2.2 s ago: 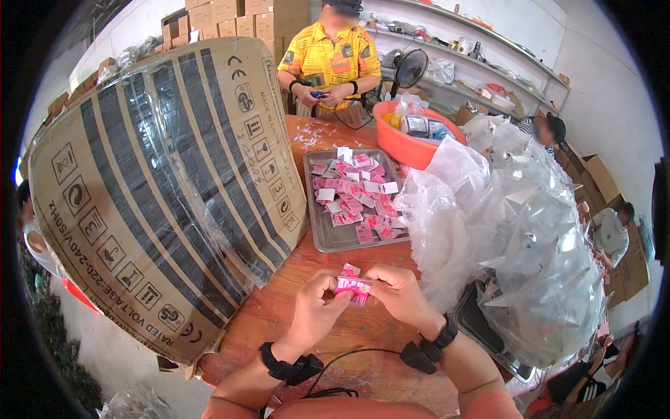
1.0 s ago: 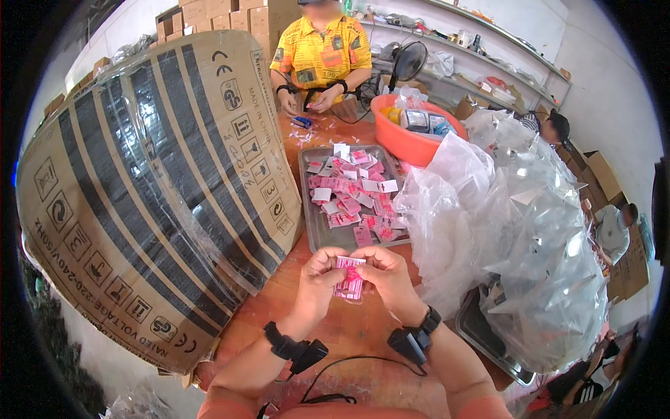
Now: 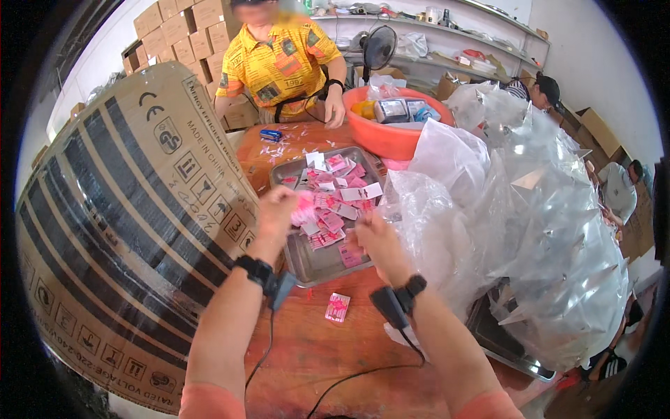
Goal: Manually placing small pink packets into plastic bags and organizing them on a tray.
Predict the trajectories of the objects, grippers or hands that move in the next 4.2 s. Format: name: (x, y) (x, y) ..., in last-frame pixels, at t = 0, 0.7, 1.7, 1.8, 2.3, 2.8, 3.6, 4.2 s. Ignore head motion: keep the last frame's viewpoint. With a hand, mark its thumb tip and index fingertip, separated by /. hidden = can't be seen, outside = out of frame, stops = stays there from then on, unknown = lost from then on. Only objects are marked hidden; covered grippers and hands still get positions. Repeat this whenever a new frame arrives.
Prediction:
pink striped card packet: (301, 207) (290, 182) hidden hidden hidden hidden hidden hidden
pile of pink and white cards: (337, 202) (337, 202) (334, 250) (332, 252) (336, 268) (349, 266) (337, 271) (337, 278)
rectangular metal tray: (334, 214) (334, 214) (346, 270) stops
left hand: (299, 198)/(300, 199) (285, 171)/(283, 172) (301, 304)/(303, 289) (300, 304)/(302, 289) (292, 300)/(298, 281) (292, 301)/(300, 284) stops
right hand: (357, 233)/(356, 238) (376, 317)/(374, 318) (340, 287)/(341, 277) (328, 264)/(325, 247) (374, 302)/(357, 286) (394, 248)/(393, 238) (355, 272)/(350, 258) (346, 245)/(344, 232)

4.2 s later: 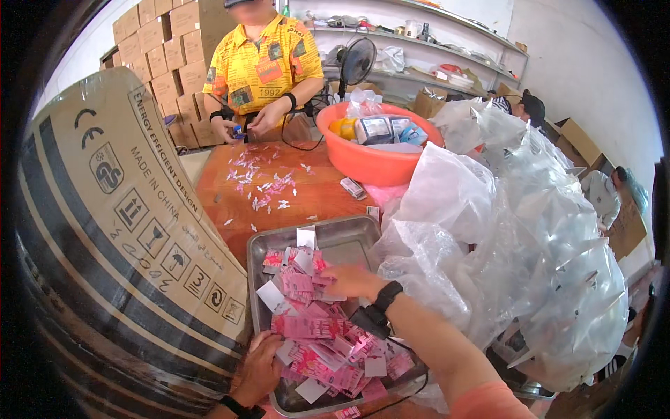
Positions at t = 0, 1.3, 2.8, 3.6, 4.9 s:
right hand: (330, 290)/(326, 273) (379, 195)/(383, 196) (386, 200)/(385, 194) (385, 198)/(386, 192) (397, 202)/(395, 201)

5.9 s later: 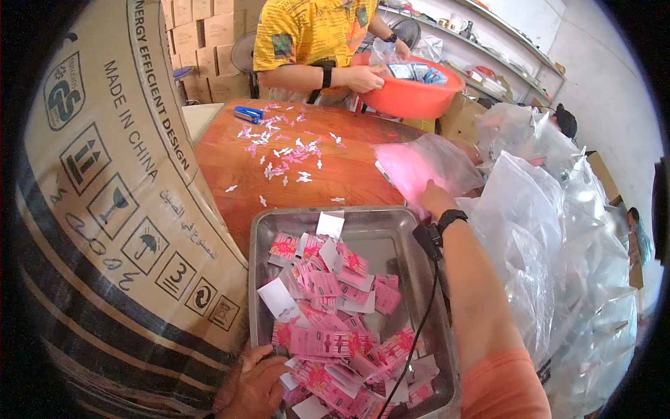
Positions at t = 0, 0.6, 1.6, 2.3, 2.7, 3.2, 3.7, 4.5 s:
clear zip bag of pink loops: (424, 171) (425, 153) (334, 262) (369, 395) (402, 368) hidden hidden outside
right hand: (426, 196)/(430, 193) (417, 186)/(420, 182) (389, 240)/(392, 228) outside/(397, 402) (459, 346)/(452, 345) unknown

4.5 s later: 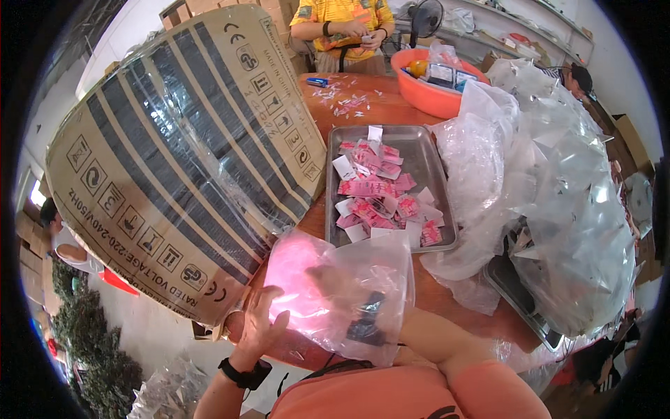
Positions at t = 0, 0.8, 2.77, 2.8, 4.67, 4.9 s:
pink striped card packet: hidden hidden (379, 292) (380, 292) (389, 305) (395, 306)
clear zip bag of pink loops: (333, 293) (329, 279) (310, 274) stops
bunch of thin pink loops: hidden (408, 282) (457, 283) stops
left hand: (287, 313)/(284, 293) (287, 298)/(276, 274) (383, 287)/(389, 286) (385, 288)/(390, 287) (392, 310)/(390, 292) (398, 311)/(397, 295)
right hand: (318, 292)/(314, 288) (403, 284)/(397, 282) (402, 311)/(401, 296) (407, 307)/(408, 292) (456, 308)/(454, 310) (455, 306)/(454, 304)

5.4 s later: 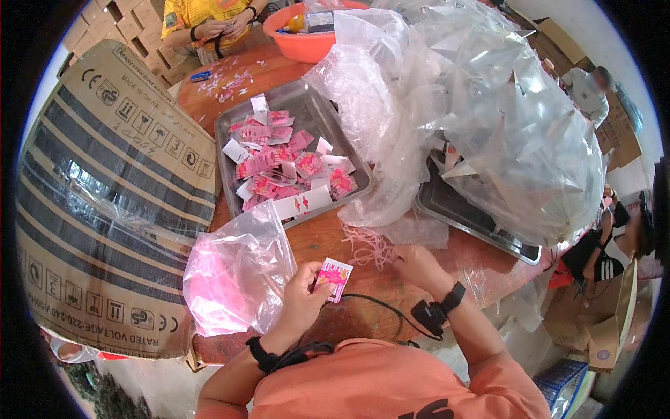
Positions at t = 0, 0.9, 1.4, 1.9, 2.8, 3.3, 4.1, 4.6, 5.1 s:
pink striped card packet: (333, 280) (361, 286) (361, 288) (356, 281) (353, 279) (351, 278) (352, 280) (354, 278) (356, 285)
single thin pink loop: (390, 256) (371, 260) (368, 261) (375, 272) (363, 256) (363, 259) (371, 257) (360, 258) (364, 258)
left hand: (333, 285)/(329, 272) (358, 286)/(362, 282) (357, 291)/(352, 259) (351, 283)/(343, 257) (345, 281)/(345, 275) (342, 278)/(343, 270) (345, 281)/(346, 276) stops
right hand: (393, 262)/(394, 259) (383, 270)/(382, 271) (380, 268)/(376, 265) (385, 277)/(384, 272) (378, 271)/(376, 265) (375, 273)/(367, 262) (379, 269)/(376, 265) (378, 274)/(374, 264) (377, 275)/(370, 262)

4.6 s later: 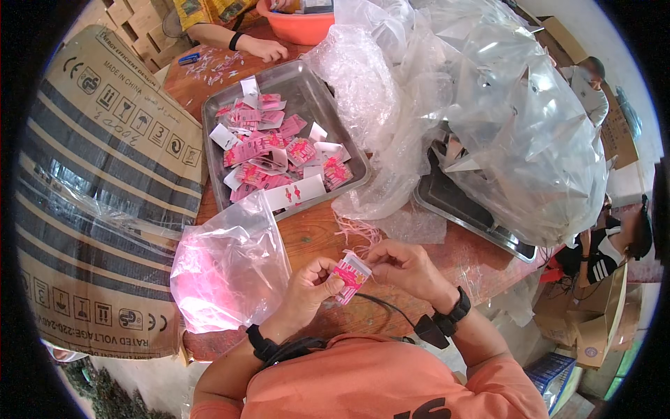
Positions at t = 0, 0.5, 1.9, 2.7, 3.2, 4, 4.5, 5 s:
pink striped card packet: (350, 277) (352, 283) (343, 273) (335, 268) (287, 198) (275, 127) (268, 116) hidden
single thin pink loop: (356, 255) (360, 255) (333, 253) (316, 216) (306, 193) hidden hidden hidden
left hand: (341, 279)/(341, 273) (343, 283)/(344, 276) (336, 274)/(336, 269) (328, 264)/(327, 262) (286, 189)/(287, 185) (266, 118)/(269, 116) (259, 104)/(262, 104) (235, 84)/(236, 88)
right hand: (375, 272)/(371, 261) (374, 273)/(367, 260) (367, 279)/(360, 265) (355, 265)/(358, 260) (338, 217)/(335, 217) (286, 95)/(285, 114) (270, 98)/(272, 107) (319, 132)/(319, 138)

